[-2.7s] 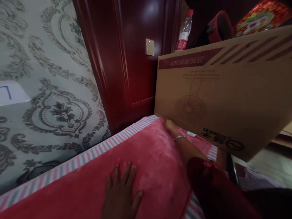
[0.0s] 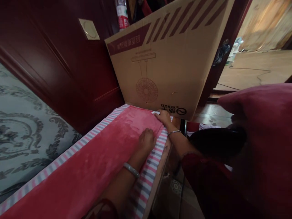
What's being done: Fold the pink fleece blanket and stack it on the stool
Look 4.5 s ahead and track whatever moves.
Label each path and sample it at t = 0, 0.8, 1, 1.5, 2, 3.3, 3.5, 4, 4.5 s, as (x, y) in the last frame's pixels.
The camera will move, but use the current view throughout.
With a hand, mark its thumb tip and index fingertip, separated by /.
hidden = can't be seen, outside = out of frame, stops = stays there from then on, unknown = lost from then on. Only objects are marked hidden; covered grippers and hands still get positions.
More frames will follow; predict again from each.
pink fleece blanket: (98, 161) (91, 167) (85, 176) outside outside outside outside outside outside
left hand: (154, 137)/(152, 135) (143, 155)/(142, 142) (144, 156)/(142, 143) (143, 177)/(143, 158) outside unknown
right hand: (155, 113)/(156, 113) (157, 113)/(160, 113) (158, 112)/(161, 112) (147, 136)/(147, 128) (136, 160)/(133, 146) outside outside outside outside

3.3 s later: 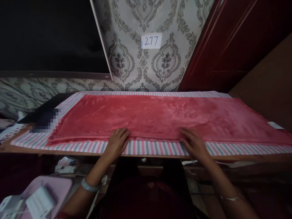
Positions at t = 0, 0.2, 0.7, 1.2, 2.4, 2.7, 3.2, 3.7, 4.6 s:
pink fleece blanket: (157, 117) (157, 118) (156, 117) (154, 119) (154, 119) (146, 119) (145, 118) (144, 116) (163, 117)
left hand: (127, 139)/(129, 132) (124, 137)/(129, 131) (124, 139)/(124, 132) (112, 142)/(113, 130) (109, 140)/(113, 139) (103, 137)/(100, 128) (87, 136)/(80, 128) (60, 132)/(59, 134) unknown
right hand: (183, 138)/(180, 131) (164, 138)/(160, 134) (167, 137)/(164, 135) (158, 142)/(155, 132) (139, 139)/(136, 138) (127, 139)/(121, 129) (127, 145)/(120, 136) (126, 145)/(119, 136) (127, 134)/(124, 125)

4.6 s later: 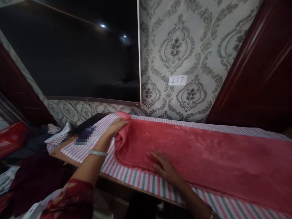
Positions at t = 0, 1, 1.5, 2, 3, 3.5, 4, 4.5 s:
pink fleece blanket: (196, 152) (221, 158) (222, 159) (223, 158) (225, 161) (226, 160) (220, 160) (213, 157)
right hand: (155, 163)/(150, 151) (175, 123)/(176, 112) (181, 132)/(184, 124) (187, 154)/(191, 141) (187, 159)/(189, 145) (187, 158)/(187, 144) (187, 158)/(187, 143) (186, 163)/(186, 144)

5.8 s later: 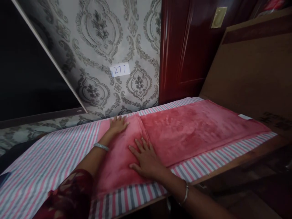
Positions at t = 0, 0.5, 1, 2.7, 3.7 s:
pink fleece blanket: (164, 139) (169, 138) (169, 139) (92, 158) (143, 149)
left hand: (128, 123)/(126, 117) (121, 124)/(120, 121) (106, 147)/(106, 145) (41, 199)/(42, 174) (101, 148)/(100, 137)

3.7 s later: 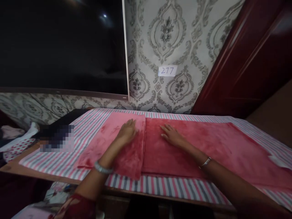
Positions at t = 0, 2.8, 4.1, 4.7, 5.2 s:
pink fleece blanket: (171, 147) (164, 136) (151, 139) (147, 140) (146, 140)
left hand: (137, 131)/(136, 122) (162, 120)/(159, 113) (175, 113)/(179, 120) (167, 119)/(163, 115) (164, 121)/(159, 112)
right hand: (161, 134)/(160, 126) (278, 160)/(276, 161) (190, 151)/(185, 148) (175, 158)/(168, 145) (173, 162)/(169, 157)

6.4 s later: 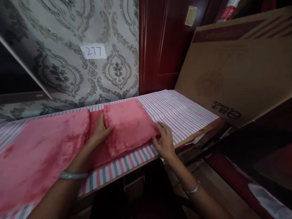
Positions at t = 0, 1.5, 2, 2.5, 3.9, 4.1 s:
pink fleece blanket: (87, 140) (88, 144) (93, 143) (89, 143) stops
left hand: (114, 127)/(105, 113) (110, 132)/(99, 123) (110, 125)/(103, 113) (106, 113)/(100, 105) (126, 112)/(121, 108) (125, 114)/(122, 111)
right hand: (153, 137)/(152, 125) (158, 138)/(153, 125) (158, 139)/(153, 125) (156, 138)/(152, 127) (134, 133)/(134, 121) (134, 133)/(134, 121)

